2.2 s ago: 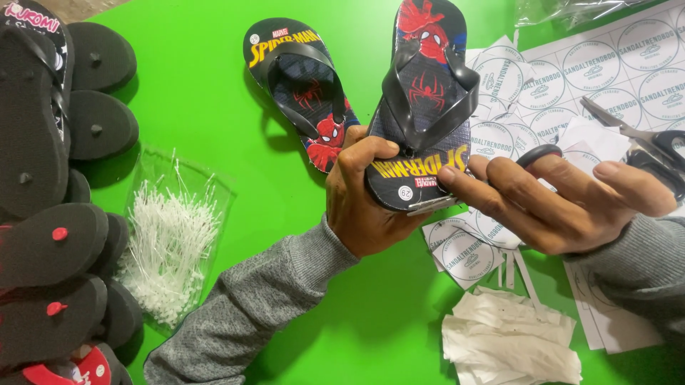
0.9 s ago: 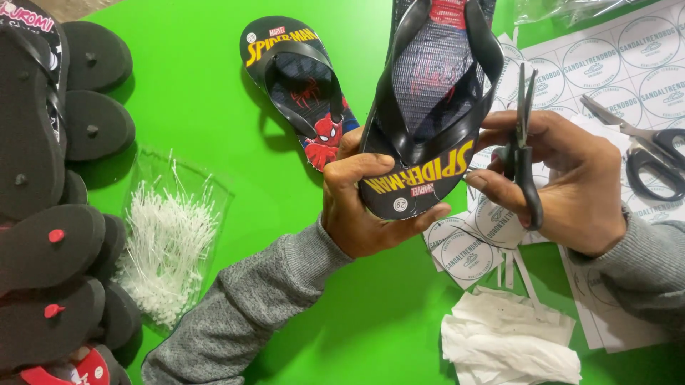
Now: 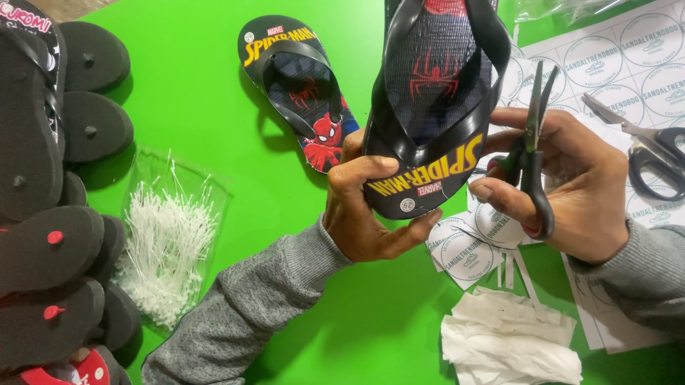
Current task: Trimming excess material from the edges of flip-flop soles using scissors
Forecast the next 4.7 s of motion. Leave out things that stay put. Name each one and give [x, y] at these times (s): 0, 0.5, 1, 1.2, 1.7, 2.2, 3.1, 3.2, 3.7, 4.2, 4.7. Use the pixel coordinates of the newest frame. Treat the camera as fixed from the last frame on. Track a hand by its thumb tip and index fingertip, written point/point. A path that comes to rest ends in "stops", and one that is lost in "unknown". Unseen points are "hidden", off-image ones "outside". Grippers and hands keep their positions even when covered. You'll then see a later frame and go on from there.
black Spider-Man flip-flop: [435, 94] [453, 92] [372, 169] [311, 150] [317, 190] [318, 188] [320, 182] [323, 178] [323, 176] [324, 170] [324, 170]
small scissors with black and red handles: [531, 152] [551, 132] [543, 148] [502, 179] [477, 199] [479, 192] stops
left hand: [431, 210]/[384, 171] [415, 199]/[406, 171] [453, 236]/[468, 199] [409, 181]/[421, 173] [410, 214]/[386, 189] [413, 212]/[398, 172] [412, 195]/[414, 170] [418, 211]/[423, 159] [416, 214]/[421, 167] stops
right hand: [476, 186]/[495, 121] [491, 177]/[522, 106] [487, 188]/[495, 127] [456, 217]/[466, 157] [440, 217]/[467, 170] [445, 206]/[464, 165] [455, 193]/[468, 151] [444, 197]/[464, 150] [446, 202]/[465, 153] [446, 201]/[466, 154] [457, 199]/[470, 159]

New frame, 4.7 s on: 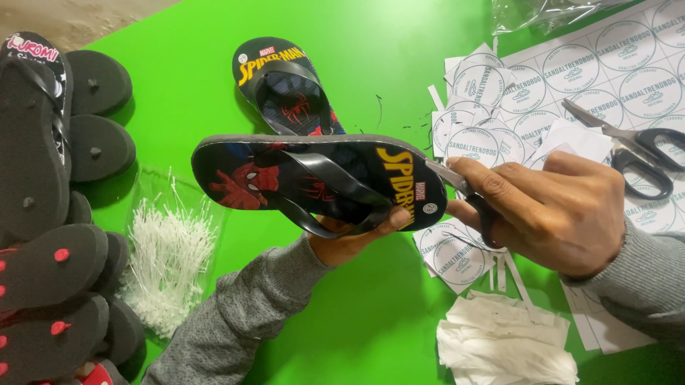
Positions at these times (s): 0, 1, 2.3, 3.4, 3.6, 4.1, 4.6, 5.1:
left hand: [408, 217]/[413, 173] [408, 226]/[426, 188] [403, 195]/[410, 204] [409, 199]/[412, 200] [405, 200]/[415, 190] [405, 201]/[414, 187] [407, 202]/[413, 181] [409, 204]/[420, 183]
right hand: [447, 204]/[457, 164] [444, 211]/[455, 167] [428, 222]/[445, 174] [428, 221]/[448, 165] [432, 211]/[449, 163] [433, 209]/[448, 163] [433, 205]/[451, 161] [429, 212]/[450, 162]

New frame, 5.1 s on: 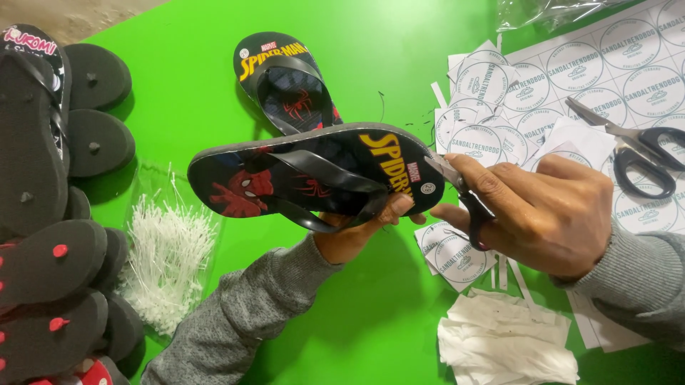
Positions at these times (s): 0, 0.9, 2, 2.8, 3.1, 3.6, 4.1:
black Spider-Man flip-flop: [316, 174] [320, 171] [364, 170] [353, 159] [353, 159] [358, 161] [359, 164]
small scissors with black and red handles: [463, 190] [463, 191] [492, 212] [457, 216] [458, 215] [454, 214] [452, 216]
left hand: [412, 201]/[422, 180] [406, 202]/[420, 167] [406, 215]/[355, 126] [390, 201]/[356, 135] [390, 198]/[355, 135] [396, 200]/[363, 134] [398, 205]/[368, 136]
right hand: [431, 209]/[453, 159] [433, 217]/[450, 165] [457, 202]/[470, 189] [441, 232]/[442, 188] [449, 226]/[444, 185] [446, 224]/[441, 183] [442, 227]/[434, 179]

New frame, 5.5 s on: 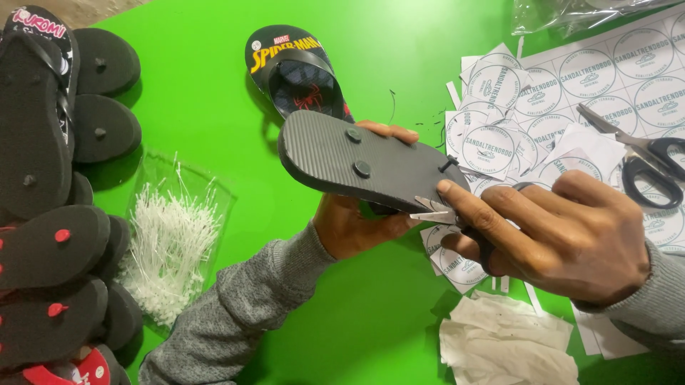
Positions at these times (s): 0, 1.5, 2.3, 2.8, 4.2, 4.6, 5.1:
black Spider-Man flip-flop: [379, 168] [390, 175] [392, 181] stops
small scissors with black and red handles: [458, 220] [458, 224] [448, 227] [445, 229] [438, 229] [435, 229] [431, 229]
left hand: [408, 215]/[389, 138] [423, 224]/[403, 145] [422, 231]/[405, 150] [421, 237]/[406, 152] [429, 242]/[407, 155] [428, 241]/[408, 155] [421, 237]/[410, 156]
right hand: [452, 230]/[441, 178] [463, 220]/[444, 180] [447, 218]/[431, 185] [434, 228]/[428, 186] [429, 243]/[420, 185] [431, 236]/[415, 183] [417, 256]/[409, 186]

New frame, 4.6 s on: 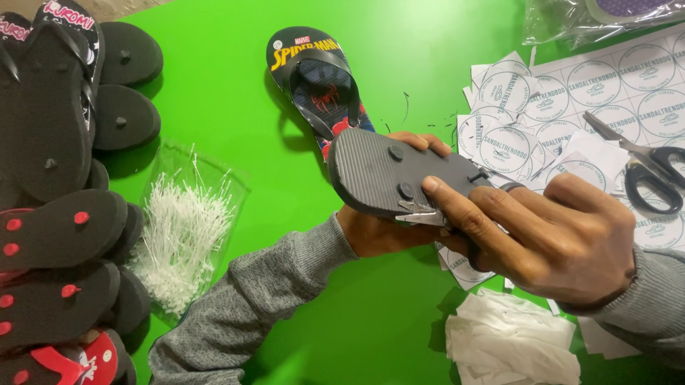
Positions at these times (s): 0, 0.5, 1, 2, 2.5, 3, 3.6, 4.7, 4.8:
black Spider-Man flip-flop: [411, 180] [409, 178] [409, 179] [410, 179] [411, 179] [409, 176] [414, 186] [422, 201] [420, 200]
small scissors with black and red handles: [447, 221] [443, 222] [441, 223] [435, 222] [432, 220] [429, 221] [426, 233] [421, 267] [424, 266]
left hand: [439, 234]/[423, 152] [433, 230]/[424, 153] [429, 224]/[427, 155] [435, 216]/[428, 158] [437, 214]/[430, 157] [436, 213]/[433, 156] [438, 217]/[435, 160] [430, 208]/[423, 159] [429, 210]/[418, 158]
right hand: [443, 229]/[429, 177] [429, 247]/[424, 179] [420, 247]/[418, 180] [423, 248]/[423, 177] [426, 246]/[413, 170] [428, 244]/[407, 173] [429, 248]/[402, 184] [429, 289]/[399, 221] [436, 276]/[404, 226]

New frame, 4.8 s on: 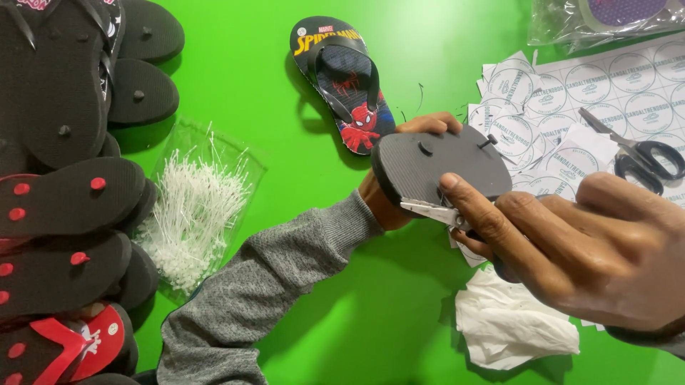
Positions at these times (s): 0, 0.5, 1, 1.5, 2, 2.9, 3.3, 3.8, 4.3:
black Spider-Man flip-flop: [441, 172] [416, 148] [430, 176] [439, 174] [446, 166] [447, 132] [447, 140] [449, 100] [485, 151]
small scissors with black and red handles: [457, 219] [508, 182] [552, 141] [567, 146] [593, 148] [583, 144] [577, 158] [535, 214] [565, 177]
left hand: [450, 181]/[441, 132] [441, 179]/[418, 109] [420, 153]/[441, 126] [435, 156]/[445, 112] [444, 159]/[438, 115] [447, 171]/[444, 141] [441, 165]/[445, 140] [422, 132]/[392, 103] [420, 129]/[449, 125]
right hand: [467, 230]/[441, 181] [476, 213]/[489, 147] [522, 175]/[512, 121] [524, 172]/[529, 140] [535, 176]/[559, 146] [529, 169]/[547, 142] [524, 183]/[533, 138] [488, 229]/[497, 186] [522, 174]/[546, 136]

